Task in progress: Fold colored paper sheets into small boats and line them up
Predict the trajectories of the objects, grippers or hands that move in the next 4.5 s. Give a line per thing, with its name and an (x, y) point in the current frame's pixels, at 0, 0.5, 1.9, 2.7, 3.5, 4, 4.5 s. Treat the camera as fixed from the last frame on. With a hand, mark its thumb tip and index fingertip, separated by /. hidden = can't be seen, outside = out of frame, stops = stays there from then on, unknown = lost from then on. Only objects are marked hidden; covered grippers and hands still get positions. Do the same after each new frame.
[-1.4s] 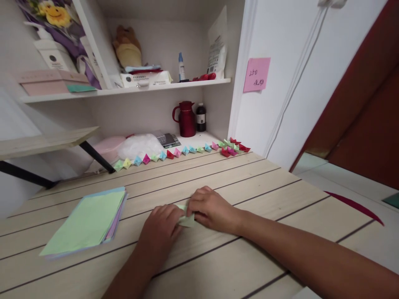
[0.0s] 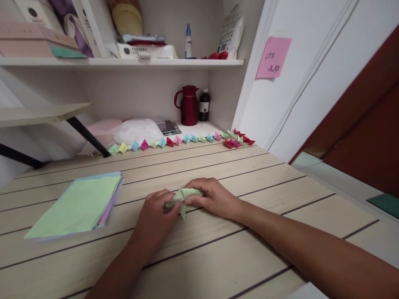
light green folded paper: (183, 199) (185, 196) (186, 204) (182, 201) (187, 199) (182, 200) (181, 209)
left hand: (180, 201)/(178, 211) (180, 200)/(178, 205) (180, 223)/(184, 215) (173, 219)/(179, 202) (175, 224)/(186, 208) (176, 224)/(186, 212) (182, 211)/(180, 203)
right hand: (185, 203)/(185, 198) (187, 201)/(186, 199) (200, 203)/(195, 201) (190, 197)/(193, 195) (196, 184)/(188, 185) (189, 197)/(187, 188) (184, 209)/(182, 192)

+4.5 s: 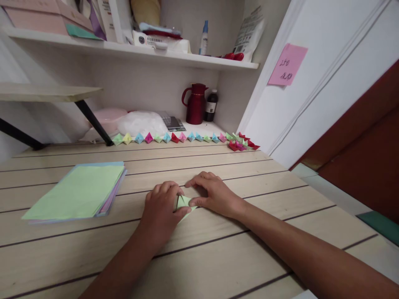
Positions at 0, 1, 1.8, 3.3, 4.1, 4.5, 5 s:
light green folded paper: (185, 204) (205, 183) (194, 193) (197, 196) (198, 200) (194, 201) (194, 194)
left hand: (185, 207)/(183, 198) (190, 203)/(179, 170) (189, 194)/(187, 199) (191, 190)/(198, 196) (192, 194)/(187, 193) (188, 203)/(190, 204) (195, 197)/(191, 191)
right hand: (188, 205)/(186, 188) (208, 171)/(206, 182) (203, 181)/(192, 181) (199, 191)/(195, 184) (194, 196)/(190, 188) (195, 202)/(184, 181) (195, 200)/(185, 176)

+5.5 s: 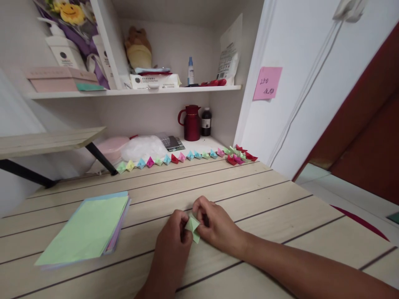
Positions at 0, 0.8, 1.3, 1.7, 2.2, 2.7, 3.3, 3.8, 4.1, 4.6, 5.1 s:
left hand: (184, 232)/(189, 227) (181, 232)/(188, 222) (174, 210)/(174, 206) (187, 216)/(189, 225) (185, 215)/(189, 232) (165, 215)/(161, 211) (181, 230)/(188, 227) (177, 236)/(187, 233) (179, 233)/(186, 233) (180, 229)/(187, 225) (181, 233)/(190, 227)
right hand: (200, 228)/(193, 217) (203, 229)/(197, 224) (194, 219)/(199, 217) (192, 222)/(196, 222) (189, 231)/(198, 226) (198, 218)/(200, 217) (198, 227)/(198, 225) (203, 229)/(194, 225) (199, 229)/(189, 220) (195, 228)/(186, 219) (206, 228)/(195, 209)

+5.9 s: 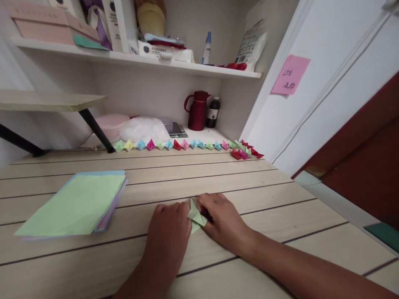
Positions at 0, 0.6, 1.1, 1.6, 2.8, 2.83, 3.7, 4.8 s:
left hand: (184, 218)/(188, 220) (176, 216)/(178, 224) (180, 216)/(190, 212) (182, 220)/(189, 214) (183, 215)/(183, 212) (183, 215)/(183, 213) (177, 214)/(188, 215) (177, 216)/(181, 213)
right hand: (208, 220)/(203, 216) (198, 218)/(191, 220) (192, 247)/(184, 220) (201, 221)/(195, 211) (195, 210)/(195, 204) (195, 210)/(195, 204) (192, 208)/(185, 196) (191, 212)/(188, 201)

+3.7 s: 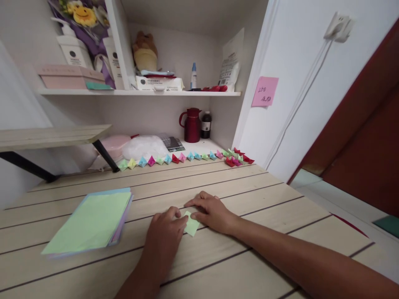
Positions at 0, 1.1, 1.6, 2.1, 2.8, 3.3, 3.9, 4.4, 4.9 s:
light green folded paper: (191, 223) (190, 227) (189, 221) (182, 212) (183, 207) (183, 211) stops
left hand: (180, 224)/(190, 224) (181, 226)/(183, 223) (182, 224)/(183, 209) (181, 210)/(182, 215) (177, 210)/(179, 213) (175, 216)/(179, 221) (181, 216)/(177, 226) (181, 216)/(178, 221) (170, 215)/(172, 204)
right hand: (193, 217)/(186, 207) (192, 221)/(189, 211) (192, 214)/(195, 212) (186, 210)/(191, 207) (187, 208)/(187, 196) (189, 211)/(190, 214) (188, 212)/(189, 214) (188, 211)/(190, 209) (188, 210)/(188, 209)

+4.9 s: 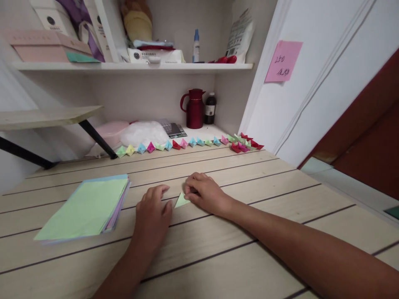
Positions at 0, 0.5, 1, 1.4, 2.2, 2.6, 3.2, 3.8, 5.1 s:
light green folded paper: (181, 200) (187, 200) (183, 201) (183, 200) (184, 194) (184, 188) (171, 201) (168, 198) (173, 198)
left hand: (168, 201)/(170, 190) (174, 203)/(185, 200) (175, 203)/(183, 199) (178, 206)/(178, 201) (179, 196)/(177, 204) (179, 191)/(176, 188) (176, 192)/(172, 206) (168, 189)/(178, 188) (173, 190)/(180, 193)
right hand: (187, 196)/(188, 195) (193, 192)/(192, 193) (188, 200)/(188, 193) (190, 201)/(183, 192) (186, 199)/(188, 194) (186, 191)/(189, 187) (173, 206)/(174, 183) (165, 216)/(167, 185) (175, 205)/(165, 188)

